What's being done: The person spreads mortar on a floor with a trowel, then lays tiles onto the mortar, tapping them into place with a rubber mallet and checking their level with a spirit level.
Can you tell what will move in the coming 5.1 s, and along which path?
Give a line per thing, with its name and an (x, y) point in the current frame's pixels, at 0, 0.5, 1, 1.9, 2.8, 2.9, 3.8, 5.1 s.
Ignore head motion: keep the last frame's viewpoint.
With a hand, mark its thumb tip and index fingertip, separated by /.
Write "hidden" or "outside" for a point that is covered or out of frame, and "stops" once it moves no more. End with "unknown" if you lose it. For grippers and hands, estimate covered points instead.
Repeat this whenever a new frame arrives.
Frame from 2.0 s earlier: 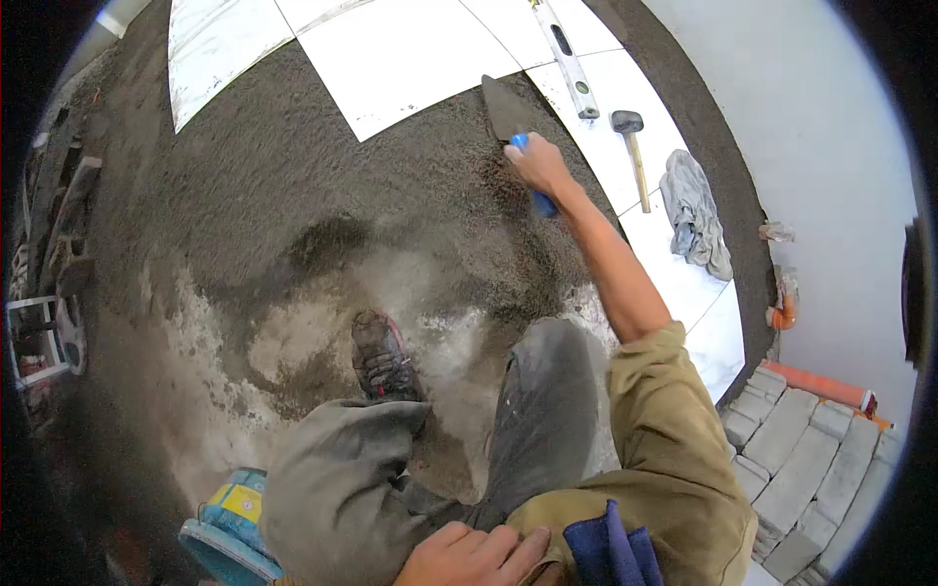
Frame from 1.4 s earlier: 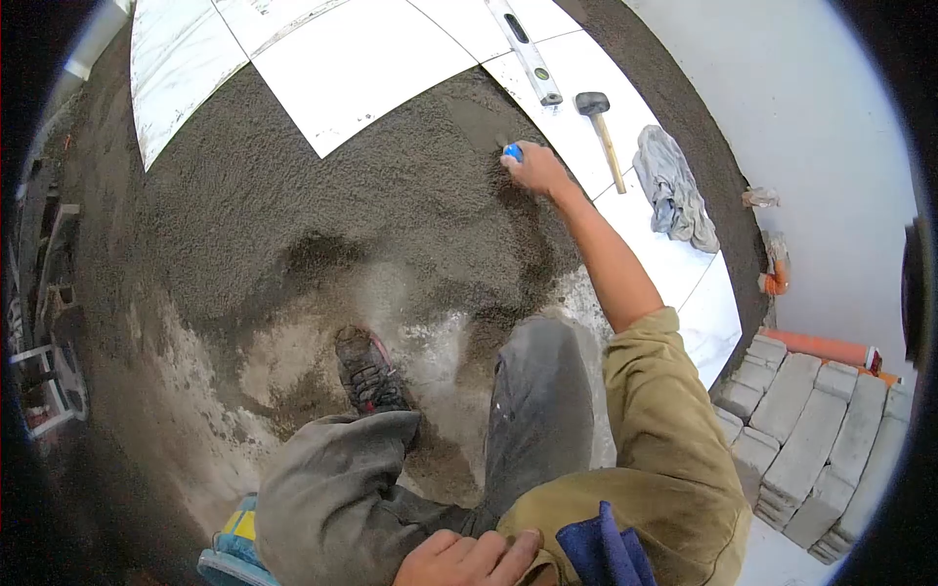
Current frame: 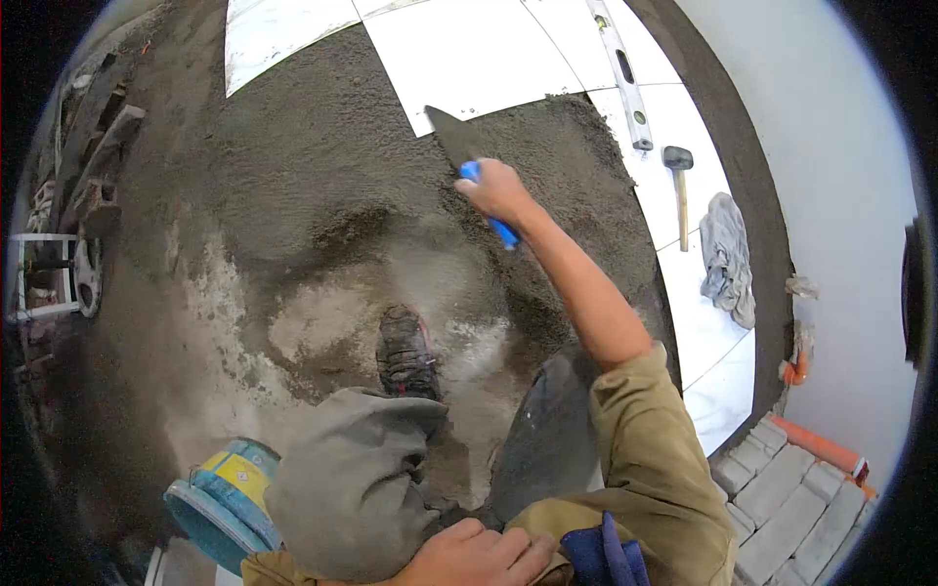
blue-handled trowel: (467, 168) (576, 123) (572, 134) (546, 90) (632, 229) (647, 249) (581, 185) (364, 333)
left hand: (527, 571)/(539, 545) (519, 569)/(534, 527) (517, 557)/(538, 520) (496, 562)/(516, 521) (547, 573)/(573, 534) (548, 571)/(573, 535) (531, 565)/(543, 544) (513, 577)/(512, 568)
right hand: (467, 184)/(483, 172) (559, 123)/(568, 131) (581, 130)/(564, 134) (551, 79)/(541, 87) (640, 225)/(625, 232) (649, 245)/(640, 257) (575, 182)/(572, 197) (350, 344)/(367, 327)

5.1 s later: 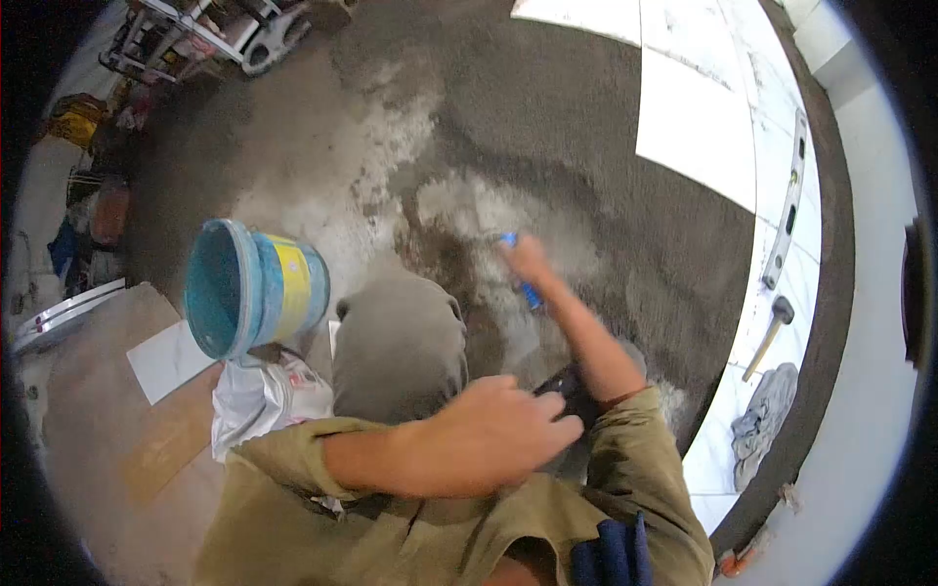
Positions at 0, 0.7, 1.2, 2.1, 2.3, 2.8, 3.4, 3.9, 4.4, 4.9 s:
blue-handled trowel: (507, 242) (533, 226) (600, 322) (584, 324) (608, 372) (630, 385) (657, 399) (693, 360) (691, 337) (685, 308)
left hand: (551, 459)/(561, 447) (641, 348)/(646, 347) (608, 437)/(612, 443) (549, 436)/(534, 430) (543, 430)/(530, 426) (514, 390)/(520, 389) (524, 385)/(526, 383) (528, 407)/(531, 406) (540, 387)/(542, 388) (533, 397)/(535, 396)
right hand: (493, 240)/(510, 242) (531, 233)/(545, 243) (604, 329)/(620, 340) (573, 332)/(580, 342) (604, 372)/(602, 379) (623, 380)/(615, 384) (655, 396)/(645, 398) (689, 368)/(694, 378) (682, 340)/(684, 354) (676, 314)/(682, 326)

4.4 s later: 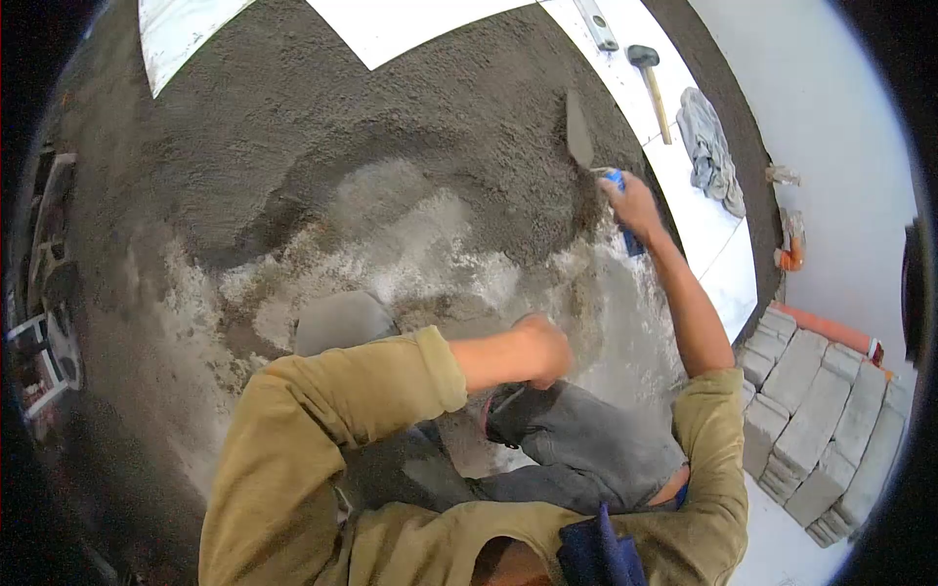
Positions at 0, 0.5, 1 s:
blue-handled trowel: (599, 171) (570, 155) (404, 183)
right hand: (597, 184)/(608, 190) (569, 172)/(583, 172) (414, 190)/(429, 187)

